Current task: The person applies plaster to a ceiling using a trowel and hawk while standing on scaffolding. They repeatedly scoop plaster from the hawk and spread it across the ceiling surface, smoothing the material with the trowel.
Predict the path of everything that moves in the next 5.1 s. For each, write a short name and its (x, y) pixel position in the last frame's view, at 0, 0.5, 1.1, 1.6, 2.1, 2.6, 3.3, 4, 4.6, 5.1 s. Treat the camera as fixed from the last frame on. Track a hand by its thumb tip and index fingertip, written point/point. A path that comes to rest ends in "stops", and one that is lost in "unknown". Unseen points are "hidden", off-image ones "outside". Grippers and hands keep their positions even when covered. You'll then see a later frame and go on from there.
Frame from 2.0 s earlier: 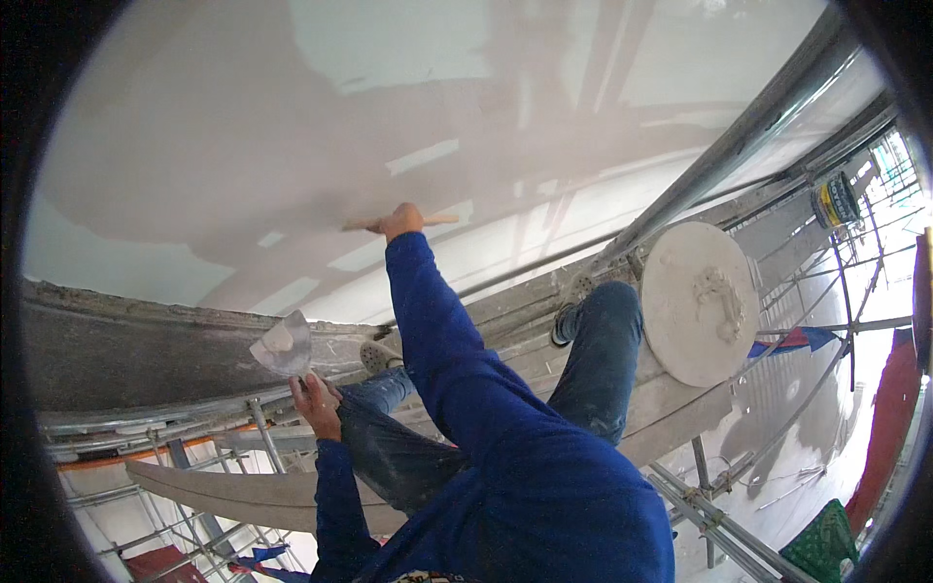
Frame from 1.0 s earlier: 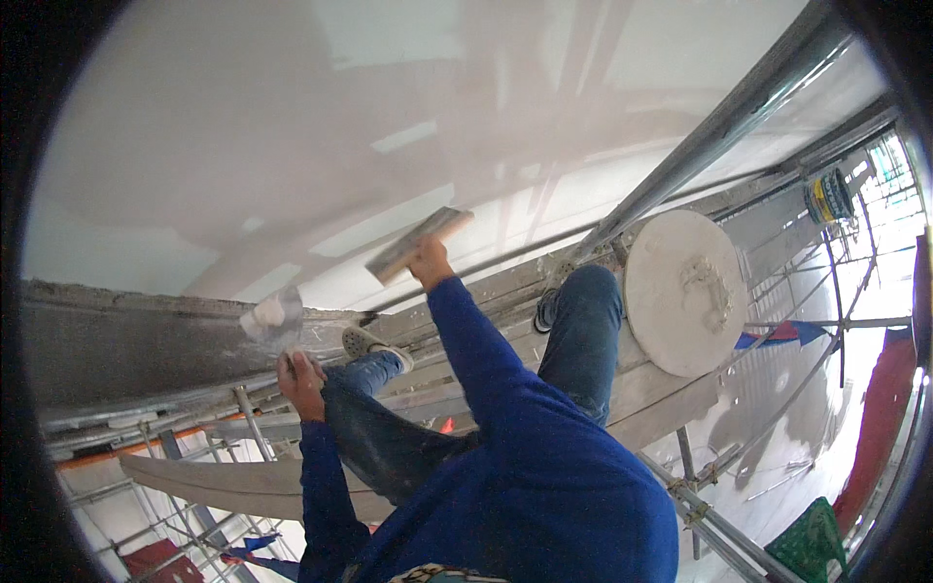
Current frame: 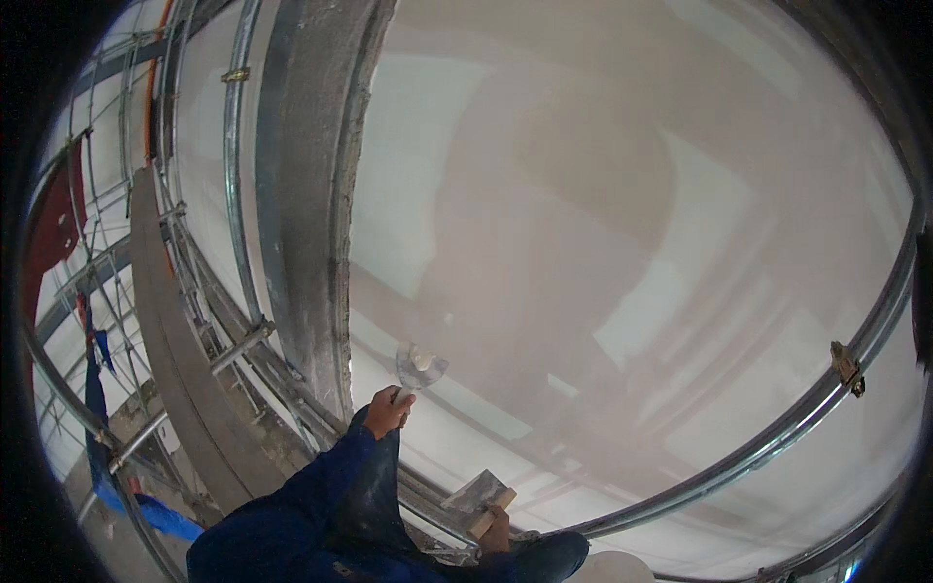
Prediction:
wide rectangular plaster scraper with wooden grip: (480, 503) (474, 519) (512, 495) (545, 514) outside outside outside outside (653, 494) (720, 380)
small rounded metal putty knife: (418, 372) (418, 383) (414, 379) (419, 369) (620, 560) (606, 556) (615, 561) (603, 561) (408, 375) (346, 375)
left hand: (413, 396)/(406, 402) (411, 408)/(405, 418) (408, 403)/(405, 413) (408, 401)/(408, 409) (604, 567)/(595, 569) (596, 565)/(588, 568) (605, 569)/(598, 574) (587, 574)/(579, 578) (398, 408)/(394, 406) (340, 401)/(336, 407)
right hand: (489, 504)/(481, 497) (485, 524)/(478, 515) (513, 507)/(512, 499) (565, 531)/(553, 527) outside outside outside outside (645, 507)/(650, 493) (698, 386)/(723, 383)

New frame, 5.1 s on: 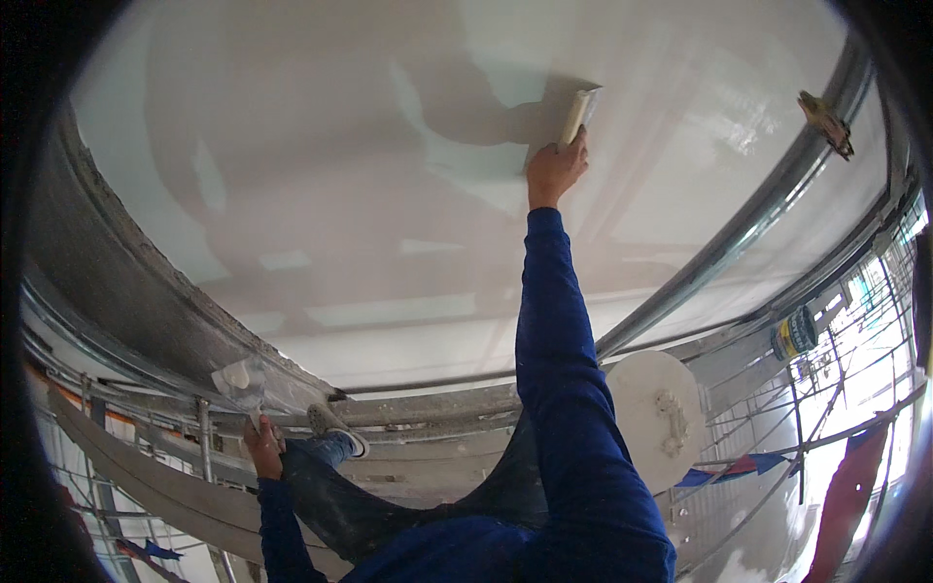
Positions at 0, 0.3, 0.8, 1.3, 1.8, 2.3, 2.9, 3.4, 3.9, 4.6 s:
wide rectangular plaster scraper with wooden grip: (576, 128) (499, 109) (248, 175) (183, 199) (268, 149) (516, 117) (572, 202) (198, 191) (278, 117) (606, 388)
small rounded metal putty knife: (245, 391) (251, 380) (270, 376) (279, 362) (307, 346) (303, 350) (291, 343) (264, 342) (267, 335) (336, 298)
left hand: (259, 415)/(264, 420) (267, 409)/(272, 406) (286, 402)/(292, 397) (296, 388)/(308, 389) (323, 371)/(334, 375) (321, 374)/(327, 378) (311, 363)/(317, 367) (286, 344)/(295, 351) (287, 339)/(298, 345) (360, 324)/(363, 328)
right hand: (553, 147)/(583, 129) (465, 134)/(510, 115) (237, 189)/(252, 151) (189, 225)/(183, 217) (279, 167)/(256, 173) (529, 146)/(494, 141) (576, 230)/(547, 210) (211, 208)/(194, 213) (299, 128)/(267, 141) (617, 421)/(618, 399)

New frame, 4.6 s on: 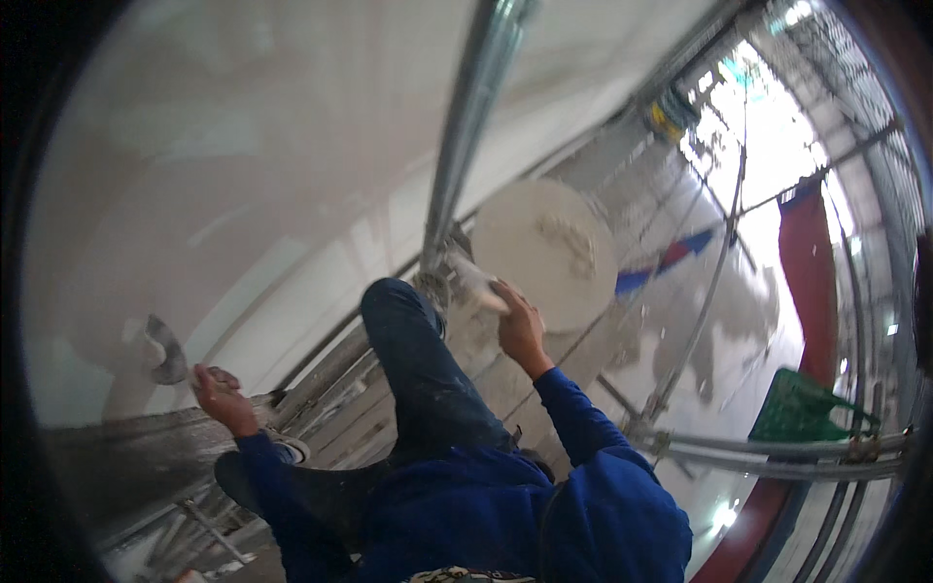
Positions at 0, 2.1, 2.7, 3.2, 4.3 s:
wide rectangular plaster scraper with wooden grip: (475, 283) (565, 284) (369, 147) (174, 137) (44, 297)
small rounded metal putty knife: (169, 356) (327, 261) (149, 445) (315, 519) (221, 497)
left hand: (200, 364)/(207, 365) (358, 280)/(367, 294) (166, 422)/(160, 434) (311, 491)/(313, 501) (205, 463)/(211, 460)
right hand: (506, 314)/(495, 289) (572, 303)/(574, 292) (413, 133)/(389, 112) (195, 141)/(190, 107) (61, 301)/(57, 310)

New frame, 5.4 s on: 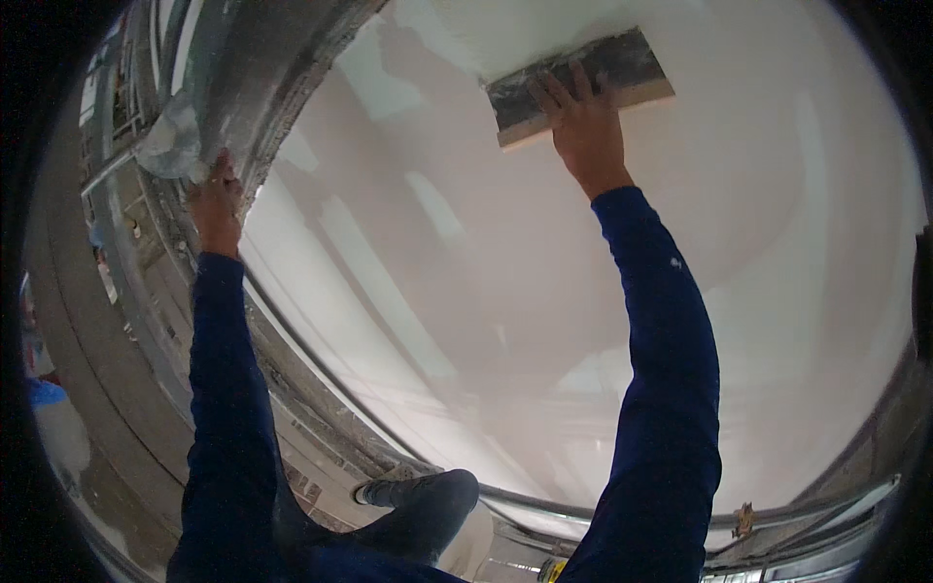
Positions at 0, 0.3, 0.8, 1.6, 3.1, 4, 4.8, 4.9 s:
wide rectangular plaster scraper with wooden grip: (580, 86) (623, 195) (566, 100) outside (540, 93) (565, 101) (628, 348) (581, 357)
small rounded metal putty knife: (175, 146) (174, 158) (187, 151) (193, 130) (243, 146) (272, 152) (305, 140) (313, 149)
left hand: (226, 162)/(228, 159) (220, 178)/(225, 167) (237, 157)/(232, 163) (242, 148)/(233, 165) (287, 170)/(278, 178) (309, 186)/(301, 194) (302, 193)/(301, 181) (294, 195)/(292, 182)
right hand: (557, 103)/(541, 78) (605, 223)/(588, 190) (544, 137)/(524, 103) outside (523, 124)/(507, 96) (546, 126)/(528, 99) (618, 368)/(611, 330) (579, 380)/(587, 339)

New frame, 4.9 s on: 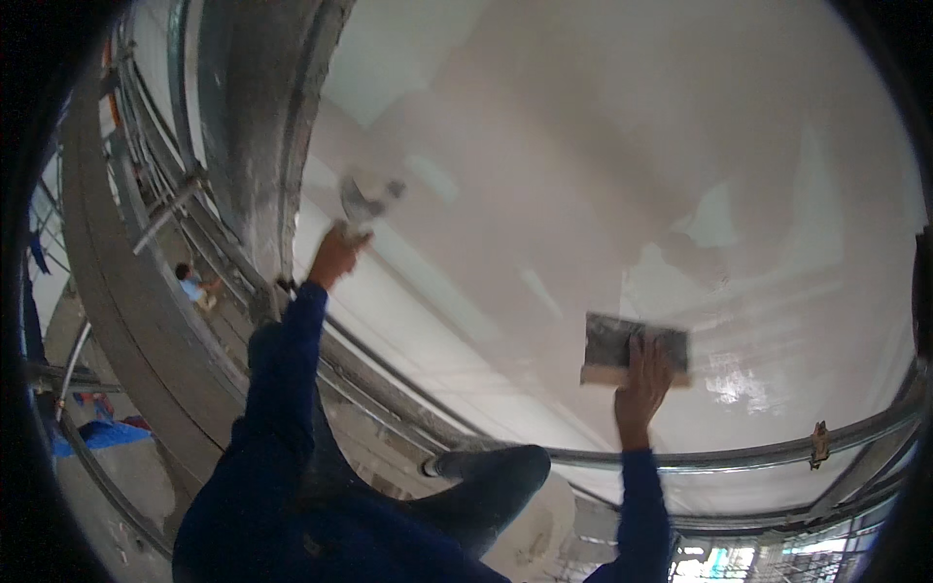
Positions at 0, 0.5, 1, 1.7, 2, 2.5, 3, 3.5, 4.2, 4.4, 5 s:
wide rectangular plaster scraper with wooden grip: (636, 351) (442, 354) (661, 200) (612, 105) (664, 140) (661, 99) outside outside outside outside outside
small rounded metal putty knife: (367, 200) (188, 221) (134, 183) (144, 180) (158, 188) (168, 188) (191, 211) (243, 104) (238, 123) (242, 124) (250, 132)
left hand: (360, 244)/(355, 233) (170, 261)/(177, 253) (129, 221)/(131, 229) (137, 221)/(138, 230) (147, 230)/(150, 236) (157, 233)/(160, 234) (177, 248)/(177, 255) (247, 131)/(248, 145) (248, 140)/(250, 150) (251, 142)/(252, 152) (262, 147)/(262, 158)
right hand: (636, 371)/(639, 336) (442, 360)/(444, 345) (608, 204)/(659, 215) (567, 107)/(625, 114) (616, 140)/(667, 153) (609, 83)/(669, 103) outside outside outside outside outside

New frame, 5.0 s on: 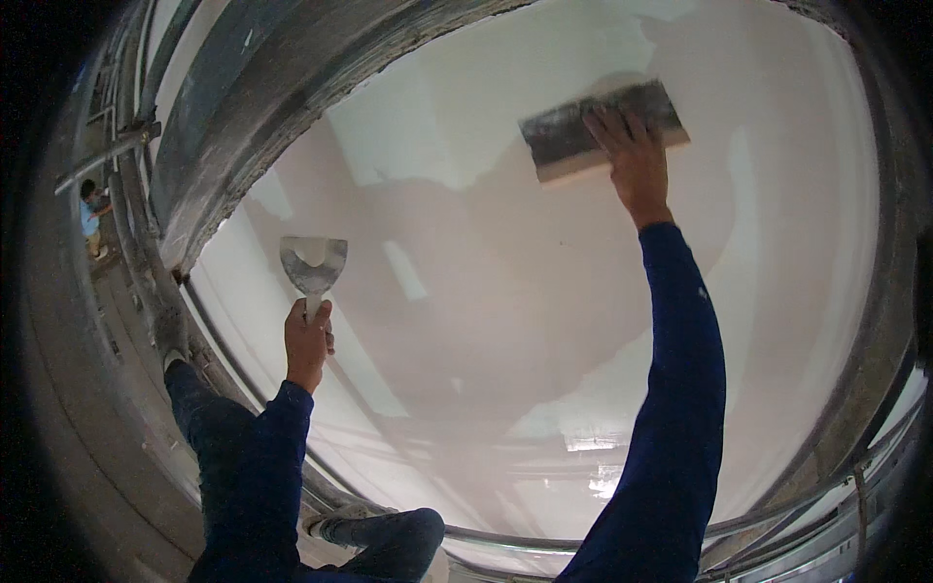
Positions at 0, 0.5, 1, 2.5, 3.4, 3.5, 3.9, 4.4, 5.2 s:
wide rectangular plaster scraper with wooden grip: (604, 131) (595, 97) (573, 36) (585, 74) (627, 279) (582, 167) (535, 38) (554, 106) (564, 427)
small rounded metal putty knife: (313, 270) (301, 262) (293, 253) (290, 256) (306, 261) (308, 261) (304, 259) (300, 260) (351, 307)
left hand: (328, 299)/(324, 310) (319, 296)/(315, 306) (310, 293)/(306, 304) (303, 294)/(301, 302) (315, 298)/(310, 306) (319, 298)/(313, 308) (318, 295)/(314, 305) (314, 297)/(309, 309) (341, 352)/(326, 353)
right hand: (618, 144)/(591, 115) (611, 110)/(586, 79) (590, 44)/(558, 16) (594, 83)/(560, 60) (628, 291)/(612, 263) (581, 183)/(564, 153) (536, 44)/(513, 23) (561, 117)/(533, 90) (564, 446)/(563, 418)

